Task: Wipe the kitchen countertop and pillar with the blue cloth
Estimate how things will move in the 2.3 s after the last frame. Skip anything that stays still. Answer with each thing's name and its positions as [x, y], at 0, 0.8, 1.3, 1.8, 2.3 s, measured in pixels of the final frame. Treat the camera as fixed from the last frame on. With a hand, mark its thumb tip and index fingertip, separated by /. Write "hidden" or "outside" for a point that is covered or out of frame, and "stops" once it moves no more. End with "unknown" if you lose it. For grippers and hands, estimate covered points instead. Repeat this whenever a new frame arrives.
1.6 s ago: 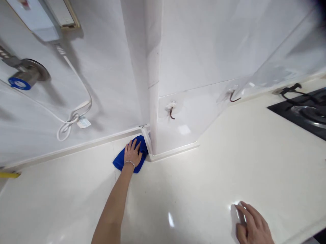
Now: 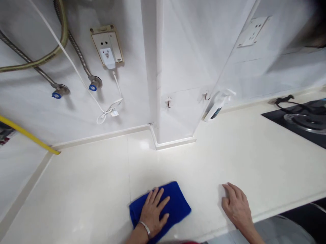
blue cloth: [160, 210] [142, 144] [143, 144] [124, 161] [76, 220]
left hand: [165, 215]/[170, 198] [150, 140]/[148, 136] [150, 140]/[147, 136] [130, 157]/[127, 150] [83, 206]/[75, 202]

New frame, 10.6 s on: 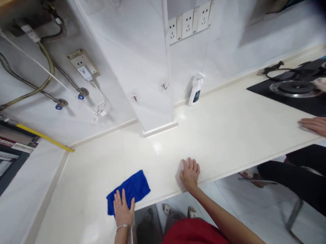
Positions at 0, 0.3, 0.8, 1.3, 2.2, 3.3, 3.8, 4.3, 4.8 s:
blue cloth: [128, 192] [121, 202] [128, 197] [170, 172] [130, 174] [139, 143] [138, 137] [137, 135] [140, 154]
left hand: [131, 199]/[123, 190] [124, 209]/[114, 201] [133, 201]/[123, 193] [175, 180]/[166, 166] [128, 170]/[124, 164] [143, 139]/[142, 133] [141, 133]/[141, 127] [140, 131]/[140, 125] [145, 149]/[143, 142]
right hand: [183, 171]/[183, 161] [191, 174]/[186, 165] [200, 176]/[197, 164] [200, 176]/[196, 163] [194, 172]/[195, 163] [193, 174]/[192, 161] unknown

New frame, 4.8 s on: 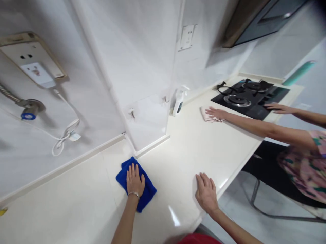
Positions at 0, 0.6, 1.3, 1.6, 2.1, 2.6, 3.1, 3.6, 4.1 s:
blue cloth: [136, 184] [156, 200] outside outside outside [149, 183] [179, 165] [158, 159] [142, 198]
left hand: [142, 175]/[137, 165] [168, 195]/[164, 180] outside outside [121, 237]/[106, 229] [162, 178]/[153, 167] [194, 168]/[190, 155] [167, 156]/[166, 148] [151, 190]/[146, 178]

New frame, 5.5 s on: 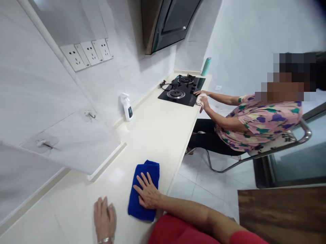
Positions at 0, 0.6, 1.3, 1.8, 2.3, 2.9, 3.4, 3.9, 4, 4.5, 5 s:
blue cloth: [144, 190] [158, 178] [139, 150] [125, 140] [127, 141] [137, 161] [136, 172] [139, 174] [141, 173] [137, 166] [126, 160]
left hand: [109, 207]/[106, 198] [101, 192]/[93, 192] [104, 190]/[92, 191] unknown
right hand: [138, 201]/[132, 187] [158, 179]/[155, 167] [136, 150]/[130, 142] [121, 141]/[115, 137] [123, 142]/[118, 138] [130, 165]/[127, 153] [129, 172]/[125, 163] [134, 166]/[133, 158] [139, 163]/[138, 155] [132, 175]/[130, 161] [118, 166]/[121, 155]

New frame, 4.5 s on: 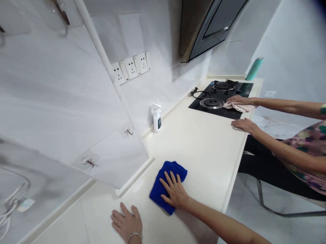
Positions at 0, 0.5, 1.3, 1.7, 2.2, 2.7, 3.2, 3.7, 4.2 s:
blue cloth: [169, 186] [155, 175] [147, 201] [159, 206] [159, 211] [170, 203] [169, 202] [193, 225] [213, 192]
left hand: [131, 207]/[121, 205] [131, 209]/[121, 206] [133, 208]/[122, 205] [143, 218]/[136, 211] [142, 228]/[137, 220] [127, 240]/[122, 231] [127, 240]/[122, 230] [128, 233]/[119, 226] [130, 232]/[119, 225]
right hand: [162, 196]/[160, 179] [146, 182]/[150, 168] [151, 205]/[148, 190] [183, 205]/[177, 195] [180, 197]/[178, 194] [175, 191]/[172, 185] [156, 208]/[153, 193] [186, 242]/[173, 220] [208, 197]/[201, 181]

